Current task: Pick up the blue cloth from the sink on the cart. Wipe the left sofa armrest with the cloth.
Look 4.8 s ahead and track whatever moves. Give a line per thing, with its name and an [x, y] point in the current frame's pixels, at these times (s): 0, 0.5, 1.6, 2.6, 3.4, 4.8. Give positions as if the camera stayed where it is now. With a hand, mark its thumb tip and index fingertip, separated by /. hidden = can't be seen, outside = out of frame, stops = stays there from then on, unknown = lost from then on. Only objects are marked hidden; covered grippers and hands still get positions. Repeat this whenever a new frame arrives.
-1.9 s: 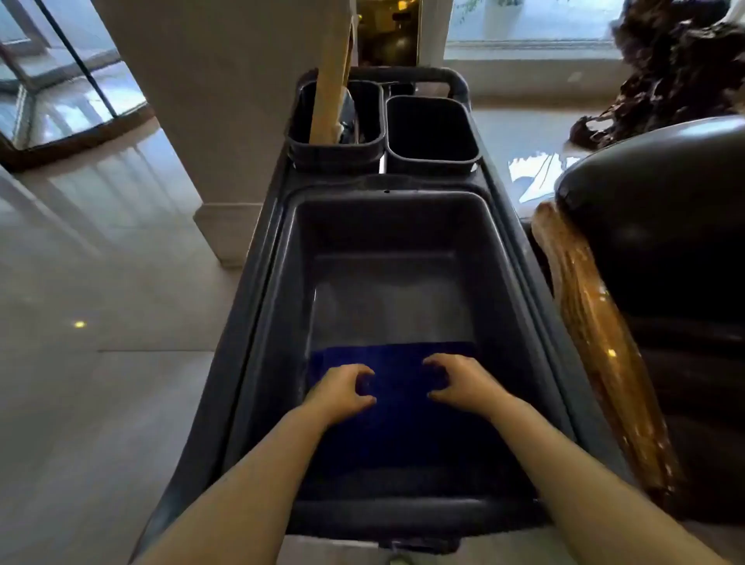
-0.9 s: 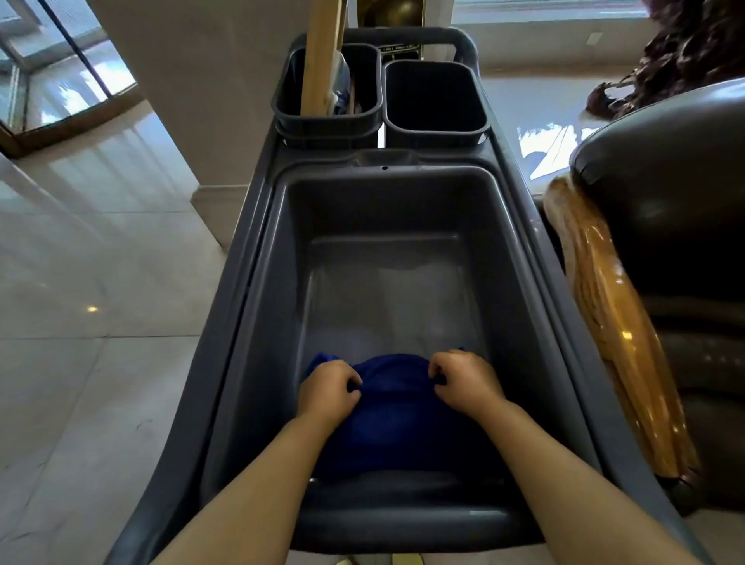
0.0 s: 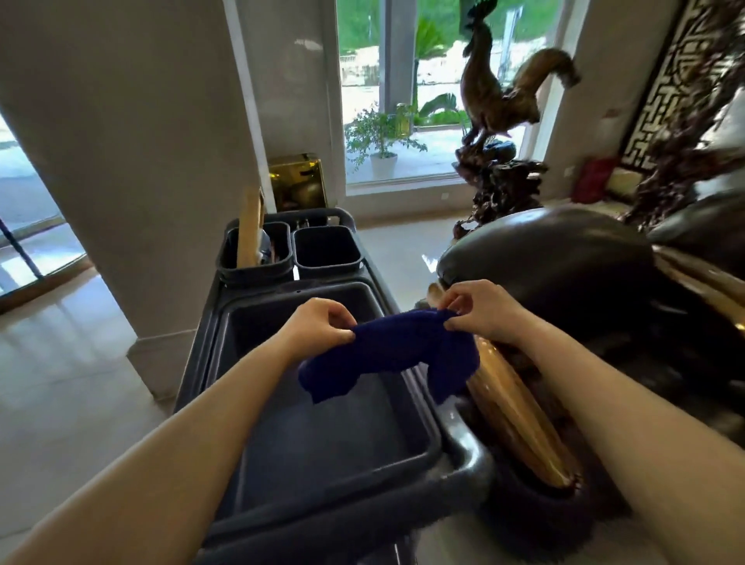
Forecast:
blue cloth: [393, 345] [650, 378] [560, 382] [496, 357] [466, 320] [476, 339]
left hand: [350, 338]/[357, 333] [578, 364]/[593, 361] [538, 387]/[545, 381] [498, 360]/[483, 348] [465, 316]/[458, 302] [467, 335]/[463, 327]
right hand: [445, 327]/[438, 314] [691, 352]/[693, 340] [580, 380]/[576, 369] [505, 354]/[507, 339] [465, 310]/[463, 300] [480, 328]/[474, 328]

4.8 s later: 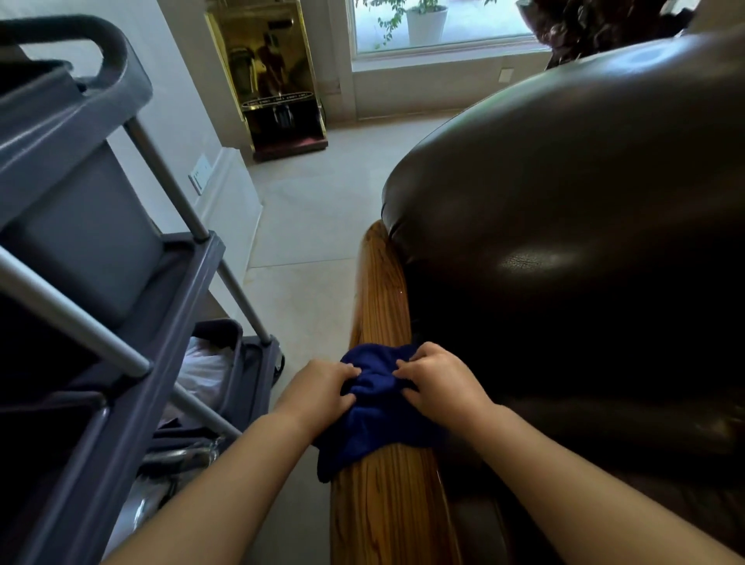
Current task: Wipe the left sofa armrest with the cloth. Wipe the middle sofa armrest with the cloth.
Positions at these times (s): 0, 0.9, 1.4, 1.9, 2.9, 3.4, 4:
blue cloth: [380, 402] hidden hidden hidden hidden outside outside

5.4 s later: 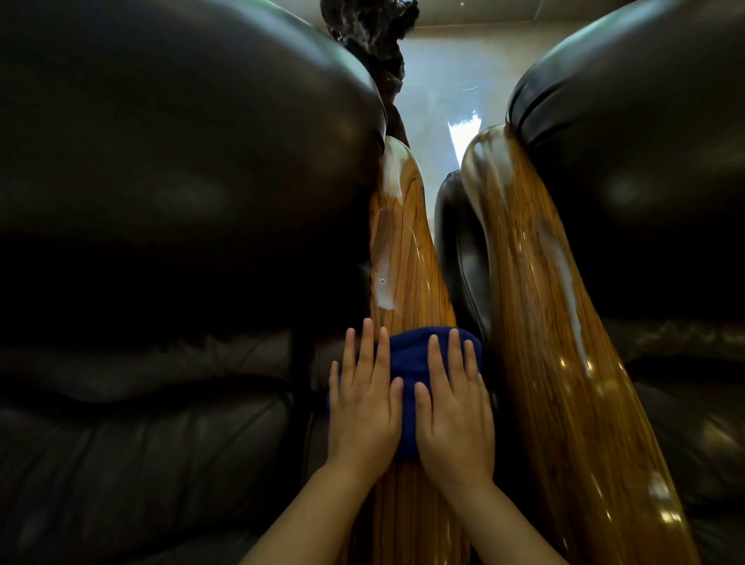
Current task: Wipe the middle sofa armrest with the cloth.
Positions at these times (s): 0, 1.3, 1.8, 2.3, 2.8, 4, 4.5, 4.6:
blue cloth: [406, 384] [399, 211] [405, 249] [457, 292] outside [657, 474] [640, 479] [625, 467]
left hand: [396, 375]/[379, 329] [396, 210]/[393, 176] [390, 249]/[399, 216] [434, 276]/[447, 261] outside [632, 445]/[636, 420] [618, 455]/[586, 400] [603, 440]/[571, 389]
right hand: [420, 382]/[439, 335] [405, 199]/[409, 176] [416, 247]/[421, 217] [485, 269]/[472, 252] outside [688, 436]/[672, 413] [649, 439]/[661, 383] [634, 425]/[647, 374]

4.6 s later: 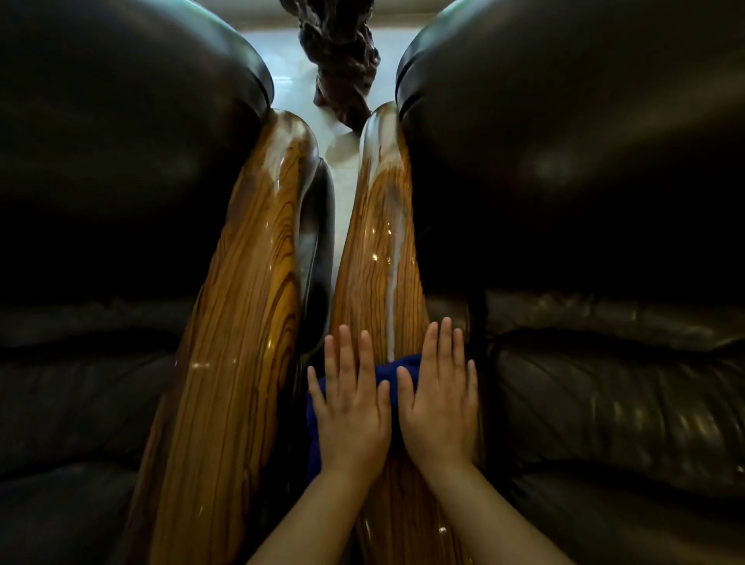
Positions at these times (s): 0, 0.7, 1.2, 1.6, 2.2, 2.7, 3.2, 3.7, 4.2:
blue cloth: [392, 403] [383, 235] [382, 214] [381, 198] [382, 204] [379, 221] [385, 223] [431, 36] hidden
left hand: [382, 380]/[358, 333] [381, 205]/[364, 168] [370, 212]/[350, 177] [375, 202]/[360, 165] [377, 210]/[361, 173] [365, 224]/[359, 184] [355, 206]/[357, 196] [361, 4]/outside unknown
right hand: [405, 366]/[437, 325] [395, 200]/[423, 168] [396, 209]/[420, 175] [392, 187]/[392, 155] [389, 184]/[371, 167] [396, 208]/[382, 192] [417, 194]/[417, 192] [511, 7]/[503, 0] unknown

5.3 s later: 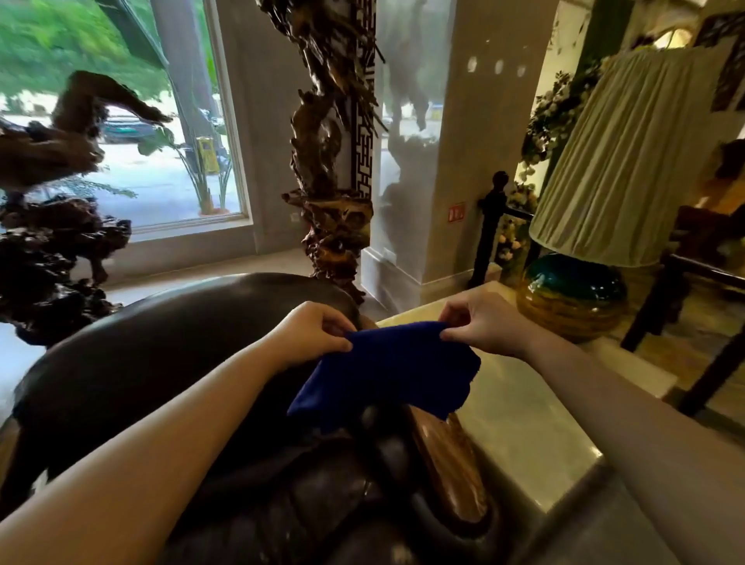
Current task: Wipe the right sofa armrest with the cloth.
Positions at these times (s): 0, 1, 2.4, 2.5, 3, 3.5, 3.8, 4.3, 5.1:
blue cloth: [390, 370] [458, 351] [417, 379] [414, 373] [391, 347] [389, 342] [381, 336] [376, 333] [390, 346]
left hand: [349, 348]/[359, 336] [438, 356]/[439, 349] [410, 376]/[396, 364] [407, 370]/[392, 358] [385, 340]/[374, 329] [391, 350]/[384, 336] [381, 340]/[373, 327] [377, 333]/[366, 319] [385, 340]/[384, 337]
right hand: [438, 333]/[431, 330] [472, 334]/[469, 334] [416, 374]/[418, 358] [413, 368]/[415, 353] [390, 339]/[392, 325] [392, 346]/[388, 332] [384, 339]/[380, 326] [378, 331]/[372, 319] [393, 339]/[386, 338]

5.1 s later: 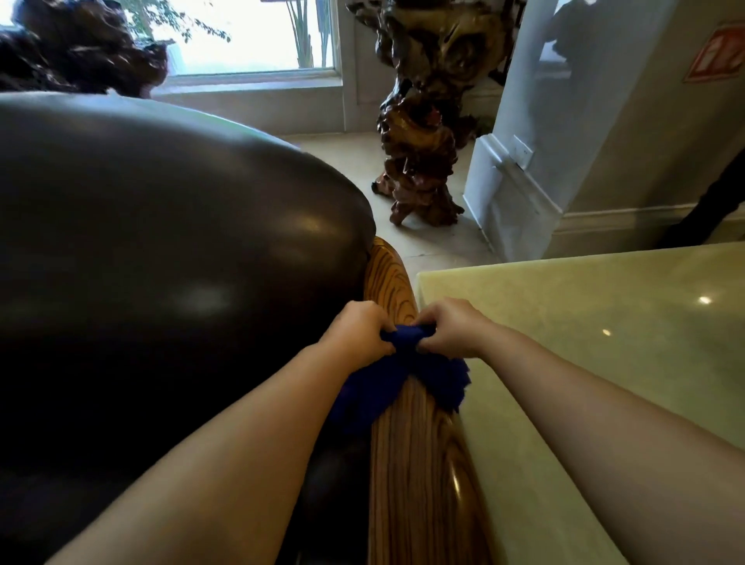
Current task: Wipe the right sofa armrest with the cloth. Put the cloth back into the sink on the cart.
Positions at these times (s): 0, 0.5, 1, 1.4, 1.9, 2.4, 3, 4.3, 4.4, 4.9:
blue cloth: [402, 361] [351, 246] hidden hidden hidden hidden hidden hidden hidden hidden
left hand: [391, 345]/[395, 332] [295, 232]/[324, 184] unknown
right hand: [414, 344]/[403, 333] [408, 226]/[349, 185] unknown

